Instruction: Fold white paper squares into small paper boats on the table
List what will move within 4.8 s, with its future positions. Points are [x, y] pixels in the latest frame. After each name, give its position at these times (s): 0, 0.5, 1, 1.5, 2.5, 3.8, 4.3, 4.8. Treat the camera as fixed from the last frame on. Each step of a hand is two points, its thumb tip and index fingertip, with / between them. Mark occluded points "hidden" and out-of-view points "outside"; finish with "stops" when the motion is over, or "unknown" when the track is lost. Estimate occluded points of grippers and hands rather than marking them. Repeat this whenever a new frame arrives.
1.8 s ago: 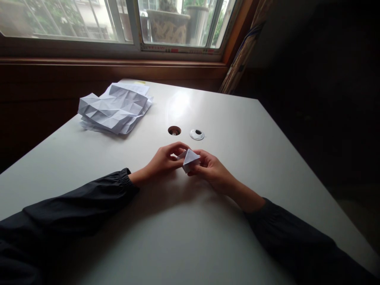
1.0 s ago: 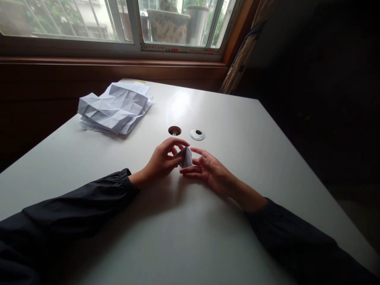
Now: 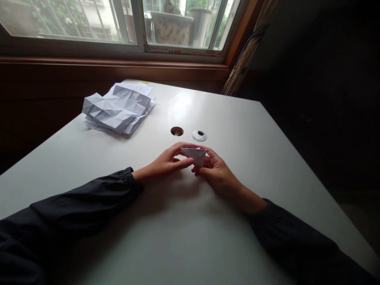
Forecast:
white creased origami paper: [195, 156] [196, 161] [191, 152] [197, 153] [208, 162] [203, 168] [201, 172] [197, 163]
left hand: [193, 159]/[199, 147] [191, 166]/[196, 148] [188, 154]/[186, 154] [190, 154]/[193, 142] [193, 166]/[207, 153] [192, 161]/[198, 151] [193, 164]/[195, 160] [190, 155]/[187, 150]
right hand: [195, 169]/[196, 147] [198, 167]/[204, 144] [210, 151]/[201, 153] [203, 155]/[202, 154] [213, 144]/[198, 152] [202, 155]/[200, 152] [201, 156]/[197, 153] [212, 157]/[200, 167]

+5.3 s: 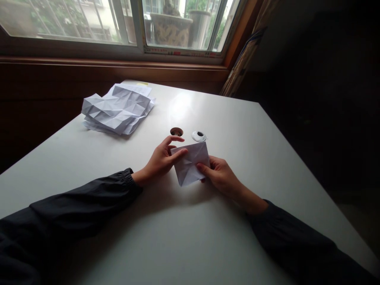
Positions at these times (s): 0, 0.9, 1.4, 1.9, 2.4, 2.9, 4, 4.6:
white creased origami paper: [191, 163] [192, 158] [190, 160] [197, 160] [203, 154] [198, 158] [193, 164] [197, 161]
left hand: [187, 149]/[184, 142] [189, 159]/[189, 150] [189, 160]/[188, 147] unknown
right hand: [197, 164]/[198, 168] [206, 155]/[203, 162] [200, 162]/[199, 173] [205, 160]/[202, 164] [211, 152]/[210, 166] [210, 152]/[210, 165] [205, 157]/[196, 157] [197, 160]/[193, 161]

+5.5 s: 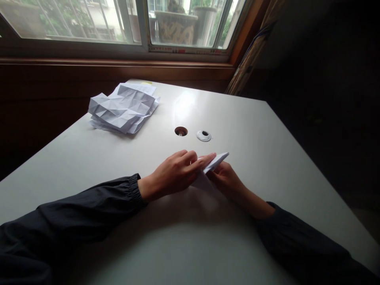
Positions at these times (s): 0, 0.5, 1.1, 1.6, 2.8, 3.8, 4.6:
white creased origami paper: [209, 168] [206, 161] [206, 164] [205, 162] [200, 162] [206, 163] [211, 158]
left hand: [196, 169]/[214, 156] [195, 165]/[207, 148] [195, 169]/[213, 154] [189, 162]/[205, 149] [192, 169]/[204, 158] [198, 157]/[196, 154] [200, 163]/[202, 156]
right hand: [204, 169]/[199, 168] [206, 166]/[200, 167] [205, 163]/[200, 159] [206, 161]/[200, 157] [216, 159]/[206, 159] [211, 165]/[208, 163] [218, 154]/[214, 157]

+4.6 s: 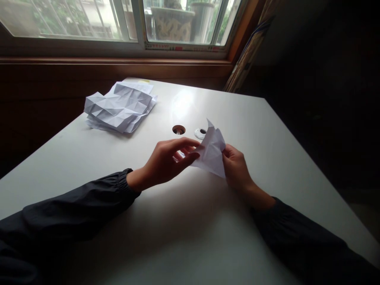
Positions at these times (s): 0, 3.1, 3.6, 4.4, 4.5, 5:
white creased origami paper: [210, 152] [215, 129] [202, 142] [197, 173] stops
left hand: [198, 157]/[200, 149] [185, 143]/[182, 138] [164, 127]/[164, 116] [195, 191]/[205, 165] [196, 193]/[206, 164] [196, 198]/[207, 165]
right hand: [216, 149]/[213, 152] [247, 135]/[247, 140] [245, 138]/[244, 140] [223, 149]/[218, 138] [215, 158]/[205, 144] [197, 175]/[194, 152]

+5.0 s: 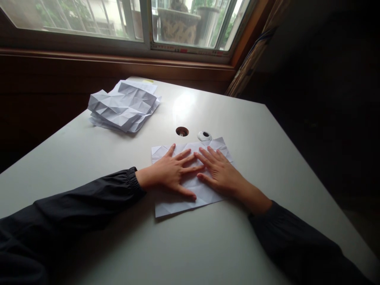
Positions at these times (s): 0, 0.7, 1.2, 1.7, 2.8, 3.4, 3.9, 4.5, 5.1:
white creased origami paper: [195, 176] [197, 175] [193, 179] [194, 189] [202, 179] stops
left hand: [194, 199]/[206, 168] [182, 189]/[191, 163] [165, 197]/[175, 167] [174, 212]/[187, 175] [186, 213]/[200, 181] unknown
right hand: [196, 177]/[194, 154] [208, 169]/[209, 149] [211, 168]/[217, 150] [208, 191]/[211, 159] [196, 198]/[196, 165] [214, 164]/[221, 145] [198, 176]/[202, 154] [201, 178]/[203, 157] [195, 188]/[192, 161]

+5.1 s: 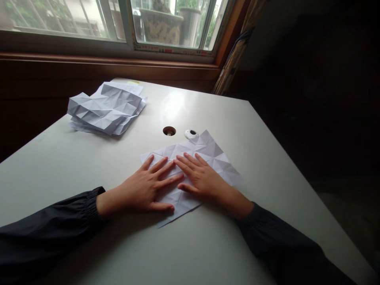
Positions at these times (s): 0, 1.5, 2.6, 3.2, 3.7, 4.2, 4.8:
right hand: [179, 184]/[177, 158] [208, 158]/[208, 144] [187, 175]/[183, 168] [196, 166]/[188, 163] [216, 149]/[212, 149] [204, 160]/[201, 147] [204, 163]/[206, 144]

